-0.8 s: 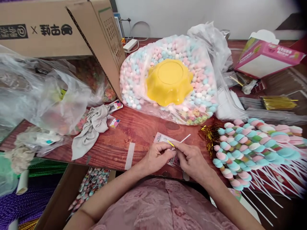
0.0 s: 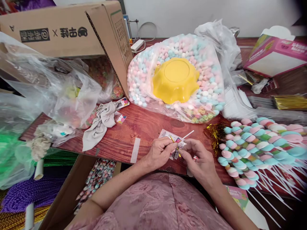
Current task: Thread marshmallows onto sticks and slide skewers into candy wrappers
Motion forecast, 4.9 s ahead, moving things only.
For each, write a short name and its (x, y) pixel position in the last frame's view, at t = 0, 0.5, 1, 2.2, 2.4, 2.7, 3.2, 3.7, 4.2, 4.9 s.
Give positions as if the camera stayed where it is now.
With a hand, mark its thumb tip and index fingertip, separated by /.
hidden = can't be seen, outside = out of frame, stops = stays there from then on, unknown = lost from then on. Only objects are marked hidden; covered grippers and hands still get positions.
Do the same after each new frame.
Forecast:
wrapped marshmallow skewer: (176, 152) (170, 159) (160, 179) (178, 153) (172, 131) (153, 147) (80, 180) hidden hidden hidden
gold twist tie: (178, 152) (176, 148) (174, 170) hidden hidden (150, 164) hidden hidden hidden hidden
clear printed candy wrapper: hidden hidden hidden hidden hidden hidden hidden (176, 147) (183, 148) (181, 149)
left hand: (176, 143)/(171, 154) (181, 153)/(173, 161) (180, 189)/(176, 186) (177, 135)/(178, 120) (174, 144)/(173, 122) (151, 149)/(153, 134) (89, 184)/(90, 179) (183, 163)/(185, 161) (185, 148)/(187, 151) (178, 148)/(179, 152)
right hand: (181, 150)/(182, 143) (177, 156)/(177, 160) (190, 185)/(172, 182) (176, 139)/(178, 144) (175, 135)/(174, 138) (150, 159)/(154, 160) (158, 158)/(157, 156) (213, 155)/(208, 155) outside outside

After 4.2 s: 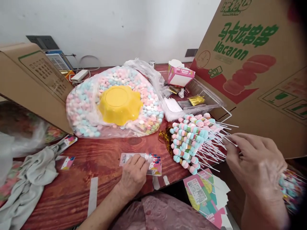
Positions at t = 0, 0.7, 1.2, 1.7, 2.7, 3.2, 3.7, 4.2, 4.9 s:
pastel marshmallow skewer: hidden (201, 131) (203, 132) (162, 156) (150, 166) (138, 175) (137, 180) (133, 178) (127, 193)
clear printed candy wrapper: (143, 166) (142, 167) (141, 168) (139, 168) (138, 173) (137, 174) (138, 175) (133, 178) (127, 193)
left hand: (144, 165)/(148, 167) (140, 167)/(142, 171) (138, 167)/(140, 170) (137, 168)/(138, 171) (142, 173)/(144, 164) (134, 182)/(132, 175) (129, 179)/(128, 177) (137, 183)/(132, 179) (134, 177)/(137, 182)
right hand: (226, 142)/(225, 140) (214, 131)/(217, 136) (218, 129)/(219, 135) (191, 161)/(190, 161) (176, 166)/(175, 170) (167, 171)/(163, 175) (165, 178)/(160, 180) (149, 175)/(153, 182) (141, 164)/(145, 171)

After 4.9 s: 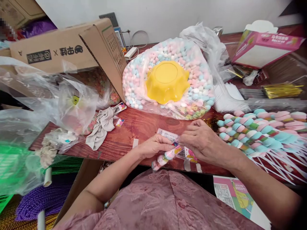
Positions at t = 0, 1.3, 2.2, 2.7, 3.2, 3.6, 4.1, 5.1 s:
pastel marshmallow skewer: (166, 158) (156, 163) (167, 150) (154, 154) (156, 156) (165, 152) (165, 151) (153, 173)
clear printed candy wrapper: (166, 158) (156, 163) (167, 150) (154, 154) (156, 156) (165, 152) (165, 151) (153, 173)
gold twist tie: hidden hidden hidden hidden (194, 125) (168, 138) (170, 149) (168, 171)
left hand: (176, 148)/(174, 153) (171, 150)/(168, 158) (171, 154)/(169, 159) (164, 142)/(163, 145) (167, 141)/(166, 145) (172, 144)/(172, 147) (170, 141)/(168, 147) (168, 189)/(166, 178)
right hand: (184, 140)/(185, 148) (176, 149)/(168, 149) (174, 150)/(175, 154) (196, 129)/(192, 130) (194, 127)/(192, 130) (176, 143)/(165, 140) (172, 146)/(173, 147) (178, 181)/(170, 181)

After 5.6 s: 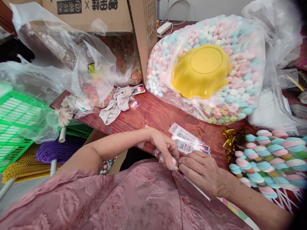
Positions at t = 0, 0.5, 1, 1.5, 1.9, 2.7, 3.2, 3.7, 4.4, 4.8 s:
pastel marshmallow skewer: (165, 158) (191, 125) (167, 148) (102, 155) hidden hidden hidden hidden hidden hidden
clear printed candy wrapper: (165, 158) (191, 125) (167, 148) (102, 155) hidden hidden hidden hidden hidden hidden
gold twist tie: (177, 169) (191, 135) (169, 133) hidden hidden hidden hidden hidden hidden hidden
pastel marshmallow skewer: hidden hidden hidden hidden hidden outside (304, 172) (217, 154) (206, 158) (205, 158)
clear printed candy wrapper: hidden hidden hidden hidden (192, 148) (189, 143) (188, 140) (186, 140) (183, 144) (182, 143)
left hand: (169, 171)/(171, 168) (188, 151)/(186, 153) (172, 149)/(172, 134) (108, 154)/(112, 149) (192, 158)/(195, 157) (185, 149)/(188, 152) (186, 147)/(186, 151) (189, 145)/(188, 146) (195, 157)/(197, 147) (199, 166)/(188, 149)
right hand: (187, 173)/(180, 172) (192, 135)/(193, 141) (174, 138)/(169, 142) (150, 161)/(143, 162) (271, 174)/(258, 166) outside outside (249, 175)/(248, 173) (241, 176)/(232, 172) (242, 182)/(230, 177)

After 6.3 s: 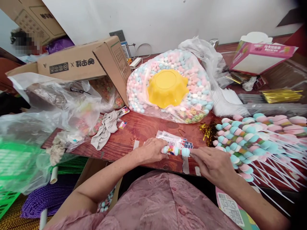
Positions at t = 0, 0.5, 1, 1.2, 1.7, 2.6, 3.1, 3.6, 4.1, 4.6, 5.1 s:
pastel marshmallow skewer: (173, 151) (174, 156) (172, 154) (170, 155) (169, 154) (165, 155) (164, 153) (170, 137) (162, 142) stops
clear printed candy wrapper: (162, 149) (162, 155) (161, 151) (161, 152) (159, 152) (159, 154) (154, 149) (160, 131) (152, 134) stops
left hand: (167, 157)/(165, 151) (172, 171)/(169, 163) (170, 159)/(168, 154) (170, 159)/(168, 154) (166, 160)/(165, 153) (171, 169)/(168, 159) (160, 153)/(162, 152) (168, 155)/(163, 141) (145, 116)/(151, 130) (145, 121)/(152, 134) (151, 126)/(156, 135)
right hand: (197, 154)/(192, 155) (200, 159)/(192, 160) (193, 157)/(188, 160) (194, 158)/(187, 162) (192, 159)/(188, 162) (187, 156)/(183, 160) (180, 157)/(181, 163) (184, 147)/(181, 150) (179, 154)/(172, 150) (177, 156)/(171, 151) (176, 151)/(173, 153)

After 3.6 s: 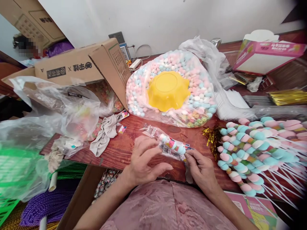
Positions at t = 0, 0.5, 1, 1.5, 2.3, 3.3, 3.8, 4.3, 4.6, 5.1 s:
pastel marshmallow skewer: (172, 144) (163, 150) (161, 151) (163, 152) (159, 150) (148, 142) (146, 134) (164, 165) (165, 162) (168, 166)
clear printed candy wrapper: (161, 137) (153, 142) (150, 143) (152, 144) (151, 144) (146, 139) (146, 133) (164, 165) (165, 162) (168, 166)
left hand: (170, 165)/(164, 149) (145, 122)/(151, 137) (145, 127)/(152, 140) (151, 133)/(156, 142) (148, 130)/(153, 142) (155, 139)/(154, 148) (158, 144)/(158, 154) (163, 168)/(158, 169) (157, 168)/(162, 170) (161, 167)/(163, 171)
right hand: (187, 155)/(183, 158) (181, 162)/(174, 159) (180, 165)/(173, 160) (179, 160)/(175, 161) (172, 157)/(170, 161) (158, 158)/(160, 167) (165, 154)/(158, 152) (163, 167)/(156, 159) (162, 163)/(155, 144) (168, 162)/(166, 164)

